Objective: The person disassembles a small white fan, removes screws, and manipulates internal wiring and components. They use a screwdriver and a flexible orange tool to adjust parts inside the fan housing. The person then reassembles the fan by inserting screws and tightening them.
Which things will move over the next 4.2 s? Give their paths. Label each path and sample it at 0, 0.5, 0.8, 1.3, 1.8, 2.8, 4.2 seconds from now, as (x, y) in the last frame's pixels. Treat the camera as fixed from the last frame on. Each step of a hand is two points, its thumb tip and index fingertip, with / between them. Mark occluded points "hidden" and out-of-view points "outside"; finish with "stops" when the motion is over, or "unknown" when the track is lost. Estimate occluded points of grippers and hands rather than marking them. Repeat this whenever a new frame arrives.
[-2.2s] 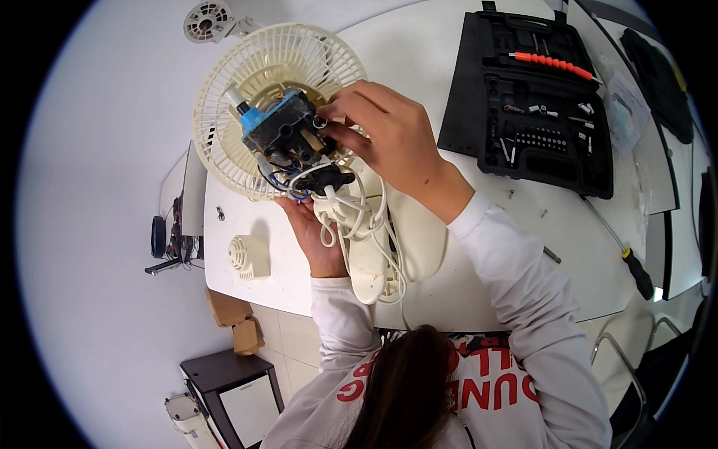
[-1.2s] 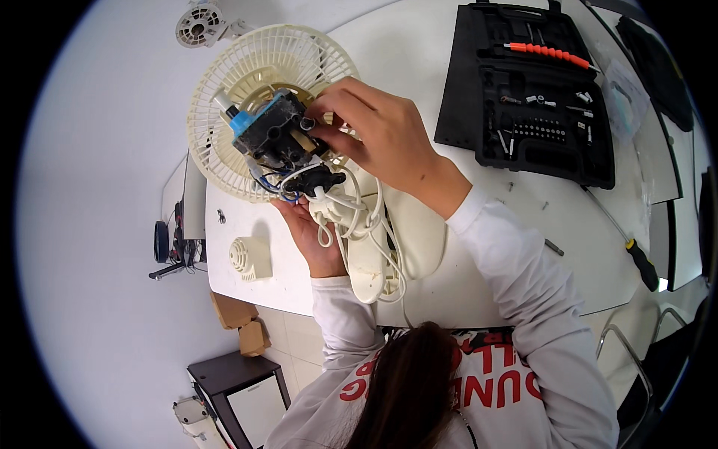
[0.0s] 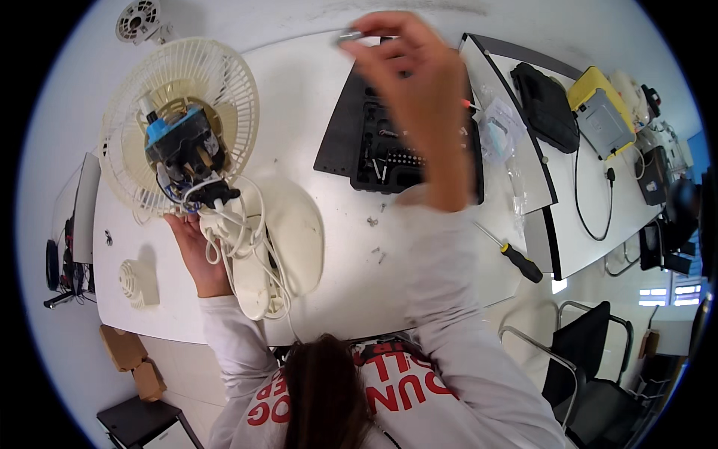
small white desk fan: (208, 180) (222, 170) (223, 168) (228, 170) (226, 174) (214, 182) (189, 196)
small metal socket: (347, 37) (462, 130) hidden hidden hidden hidden hidden
small metal socket: hidden hidden (462, 131) (422, 146) (323, 148) (218, 136) (213, 136)
left hand: (165, 219)/(185, 193) (170, 216)/(192, 190) (170, 214)/(192, 187) (172, 213)/(193, 186) (173, 212)/(196, 181) (170, 218)/(186, 187) (172, 224)/(180, 204)
right hand: (343, 60)/(358, 43) (459, 128)/(462, 122) (466, 136)/(468, 127) (425, 152)/(404, 136) (332, 158)/(325, 137) (228, 146)/(229, 128) (222, 143)/(231, 127)

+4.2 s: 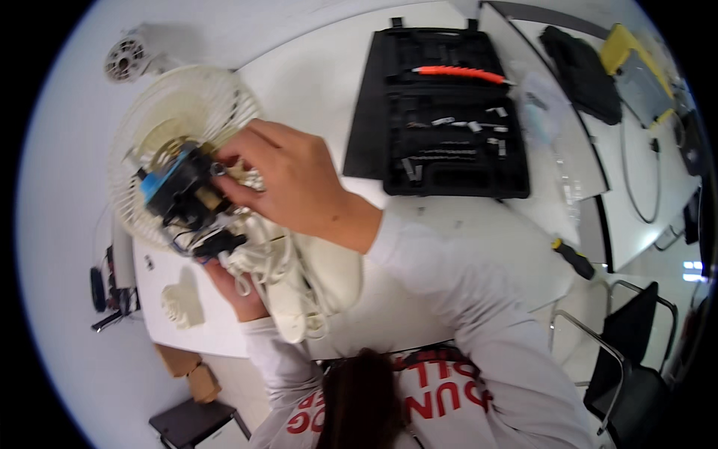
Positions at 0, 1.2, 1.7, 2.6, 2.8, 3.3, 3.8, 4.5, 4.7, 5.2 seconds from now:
small white desk fan: (219, 219) (235, 209) (237, 206) (253, 197) (249, 200) (232, 208) (223, 214) stops
small metal socket: (218, 169) (507, 111) hidden hidden hidden hidden hidden hidden hidden hidden
small metal socket: hidden hidden (503, 109) (298, 143) (251, 148) (224, 169) (220, 176) (217, 175) (218, 173) (235, 153)
left hand: (205, 250)/(211, 227) (200, 242)/(213, 229) (199, 245)/(212, 222) (206, 241)/(225, 210) (203, 241)/(222, 217) (199, 250)/(214, 218) (203, 251)/(218, 227) (203, 252)/(215, 233) (202, 253)/(213, 230) (199, 251)/(219, 232)
right hand: (230, 174)/(235, 157) (514, 113)/(517, 107) (502, 109)/(511, 104) (313, 151)/(295, 124) (263, 152)/(251, 126) (235, 178)/(231, 156) (234, 182)/(229, 167) (231, 181)/(226, 163) (229, 181)/(228, 162) (240, 167)/(237, 146)

